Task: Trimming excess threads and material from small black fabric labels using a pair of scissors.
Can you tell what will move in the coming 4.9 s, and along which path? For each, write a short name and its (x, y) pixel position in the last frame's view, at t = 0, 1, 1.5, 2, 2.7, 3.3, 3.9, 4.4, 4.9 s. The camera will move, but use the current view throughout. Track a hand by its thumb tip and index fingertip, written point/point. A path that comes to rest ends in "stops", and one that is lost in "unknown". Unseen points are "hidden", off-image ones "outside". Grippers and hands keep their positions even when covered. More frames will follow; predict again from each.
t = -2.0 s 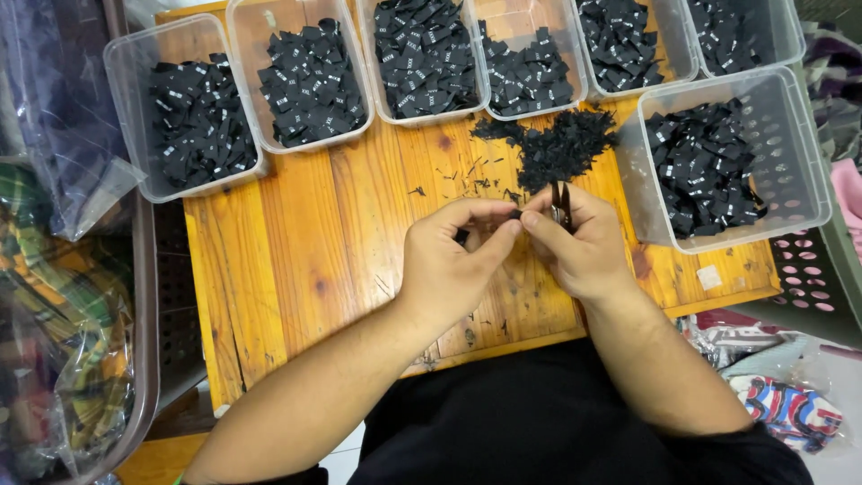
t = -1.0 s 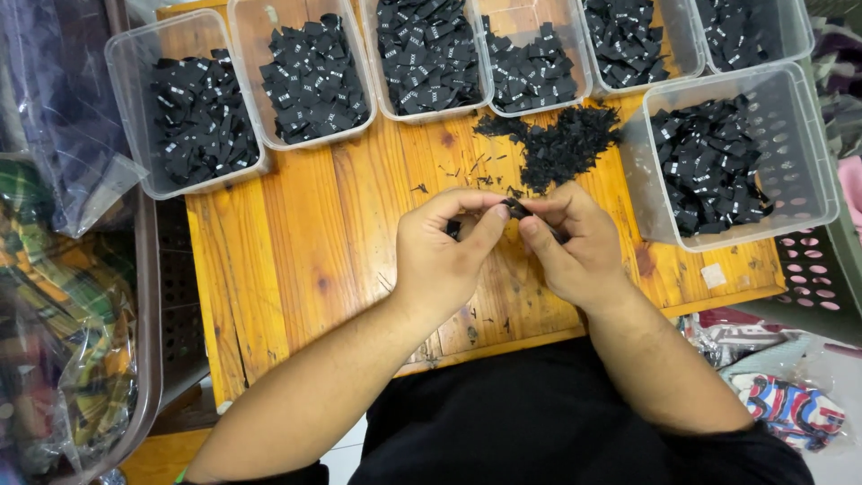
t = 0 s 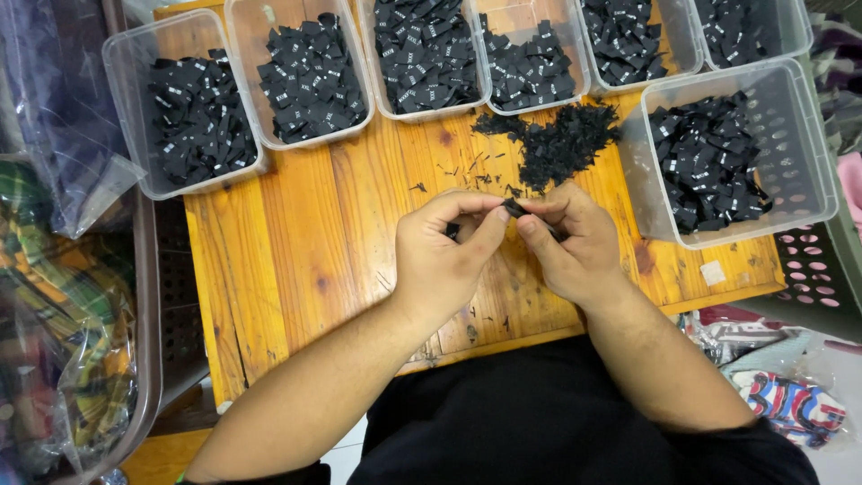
black thread snips: (535, 220) (531, 214) (536, 221) (625, 261) hidden hidden (606, 346) (532, 223) (567, 193)
small black fabric label: (510, 206) (514, 205) (514, 207) (505, 195) (462, 111) hidden hidden hidden hidden
bunch of black fabric labels: (451, 229) (452, 231) (452, 232) (453, 221) (407, 153) (448, 187) (492, 214) (472, 205) (465, 192)
left hand: (504, 211)/(505, 205) (507, 211)/(509, 208) (508, 214)/(510, 209) (497, 197)/(507, 189) (456, 123)/(458, 106) (424, 152)/(477, 118) (465, 178)/(522, 152) (443, 176)/(489, 145) (489, 191)/(497, 161)
right hand: (524, 216)/(523, 206) (533, 210)/(530, 208) (529, 216)/(528, 208) (570, 361)/(628, 212) (659, 450)/(646, 330) (620, 420)/(607, 324) (537, 347)/(558, 276) (490, 237)/(499, 224) (529, 196)/(526, 199)

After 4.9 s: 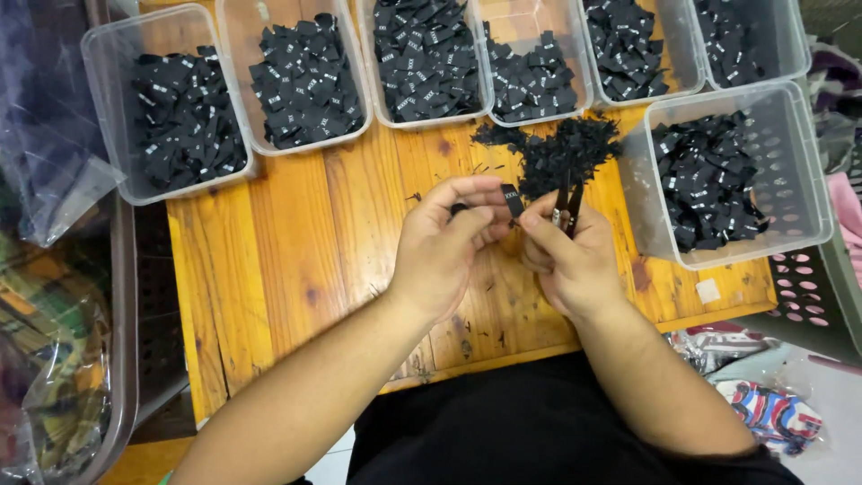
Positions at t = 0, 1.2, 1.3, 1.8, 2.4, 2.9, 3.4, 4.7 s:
black thread snips: (564, 214) (572, 222) (572, 221) (555, 243) (532, 242) (533, 243) (533, 243) (576, 234)
small black fabric label: (512, 199) (520, 229) (520, 228) (517, 220) (524, 225) (525, 228) (527, 228) (533, 238)
bunch of black fabric labels: (459, 210) (464, 241) (465, 240) (462, 236) (466, 242) (468, 246) (469, 249) (477, 255)
left hand: (485, 211)/(494, 180) (515, 236)/(519, 224) (516, 237)/(520, 223) (510, 223)/(514, 213) (519, 226)/(521, 217) (518, 228)/(520, 221) (522, 233)/(524, 224) (527, 242)/(535, 227)
right hand: (525, 216)/(522, 219) (527, 226)/(529, 222) (527, 226)/(528, 223) (559, 232)/(521, 231) (541, 246)/(516, 249) (540, 243)/(515, 252) (542, 240)/(517, 251) (549, 241)/(539, 226)

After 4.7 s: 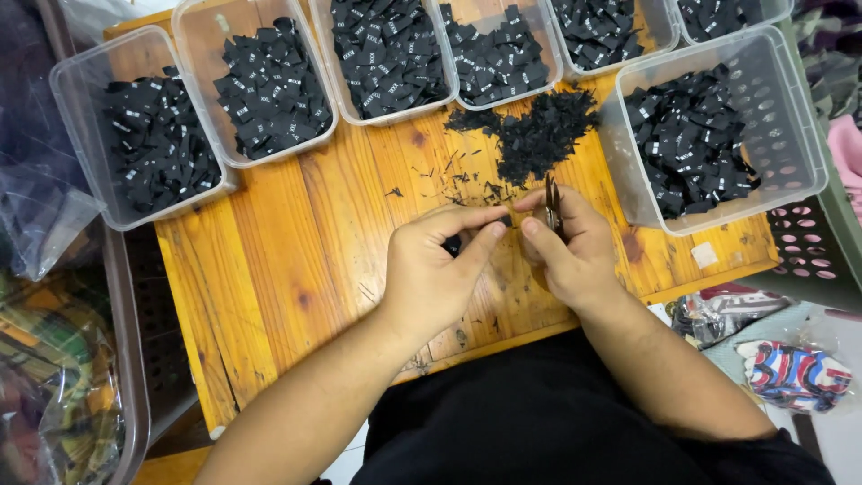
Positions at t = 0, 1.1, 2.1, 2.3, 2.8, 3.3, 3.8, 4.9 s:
black thread snips: (554, 212) (535, 225) (556, 203) (553, 208) (547, 208) (549, 215) (529, 242) (567, 215)
small black fabric label: (505, 221) (496, 223) (506, 223) (507, 221) (411, 124) hidden hidden hidden
bunch of black fabric labels: (451, 244) (444, 240) (449, 240) (449, 239) (366, 163) (413, 212) (465, 248) (475, 224)
left hand: (500, 225)/(506, 209) (494, 231)/(486, 192) (496, 238)/(493, 195) (497, 237)/(494, 205) (406, 136)/(411, 121) (418, 156)/(459, 144) (461, 196)/(502, 182) (501, 233)/(514, 204)
right hand: (527, 221)/(516, 207) (507, 232)/(503, 226) (528, 212)/(521, 210) (523, 218)/(518, 212) (520, 216)/(513, 215) (516, 221)/(516, 214) (482, 242)/(481, 220) (513, 218)/(522, 206)

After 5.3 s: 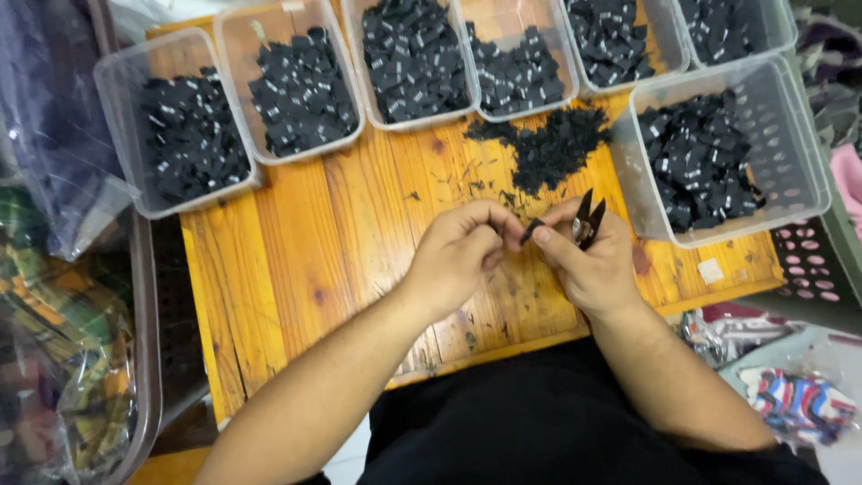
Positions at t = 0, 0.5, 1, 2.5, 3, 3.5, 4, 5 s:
black thread snips: (586, 225) (581, 227) (586, 221) (572, 254) (571, 237) (540, 255) (537, 256) (546, 247)
small black fabric label: (531, 230) (531, 231) (533, 231) (534, 260) (533, 245) (526, 234) stops
bunch of black fabric labels: (485, 234) (476, 239) (479, 240) (486, 260) (484, 254) (477, 248) (483, 255) (482, 254)
left hand: (496, 239)/(524, 231) (526, 253)/(518, 233) (526, 243)/(524, 239) (530, 264)/(528, 263) (527, 246)/(531, 238) (521, 234)/(523, 224) (528, 244)/(530, 236) (524, 237)/(525, 231)
right hand: (535, 231)/(540, 221) (534, 234)/(538, 224) (544, 230)/(539, 224) (537, 260)/(537, 254) (568, 249)/(539, 251) (548, 260)/(522, 278) (546, 257)/(525, 280) (555, 251)/(534, 281)

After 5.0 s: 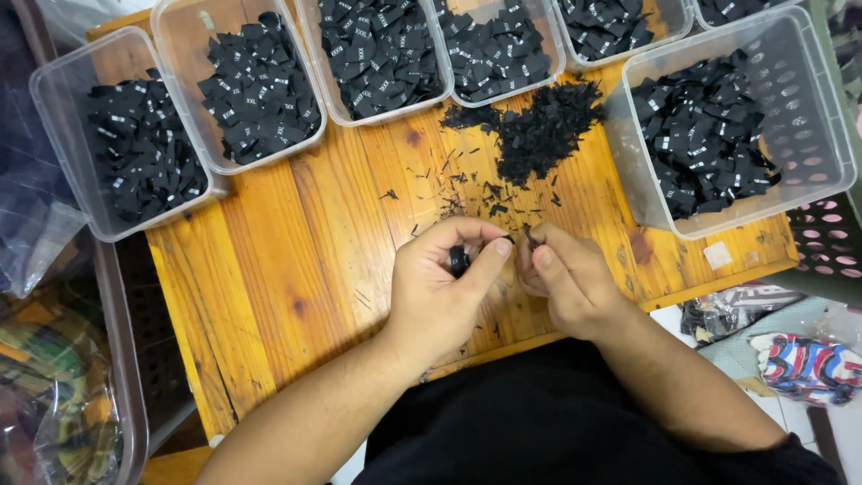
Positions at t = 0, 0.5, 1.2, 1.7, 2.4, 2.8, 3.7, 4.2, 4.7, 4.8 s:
black thread snips: (532, 244) (521, 248) (520, 248) (554, 230) (527, 239) (519, 240) (519, 242) (520, 238) (541, 233) (562, 219)
left hand: (503, 238)/(504, 232) (503, 237)/(504, 229) (505, 239)/(506, 233) (509, 239)/(514, 228) (493, 230)/(495, 213) (499, 235)/(499, 223) (503, 238)/(503, 228) (498, 238)/(501, 228) (505, 241)/(508, 227) (507, 250)/(510, 229)
right hand: (541, 248)/(521, 280) (526, 252)/(509, 280) (525, 251)/(511, 281) (561, 224)/(525, 241) (539, 245)/(510, 268) (530, 244)/(511, 273) (532, 244)/(512, 275) (534, 242)/(511, 273) (550, 233)/(521, 259) (552, 234)/(529, 240)

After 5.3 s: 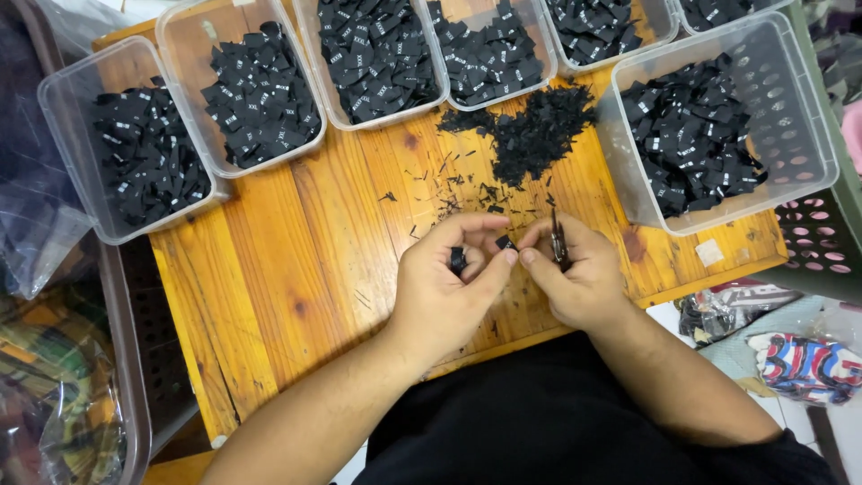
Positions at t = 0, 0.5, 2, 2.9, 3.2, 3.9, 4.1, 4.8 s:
black thread snips: (558, 242) (556, 241) (514, 241) stops
left hand: (507, 255)/(506, 226) (505, 254)/(498, 213) (497, 232)/(500, 227) (500, 237)/(502, 234) stops
right hand: (522, 249)/(519, 243) (520, 249)/(516, 238) (524, 241)/(506, 261) (524, 241)/(507, 268) stops

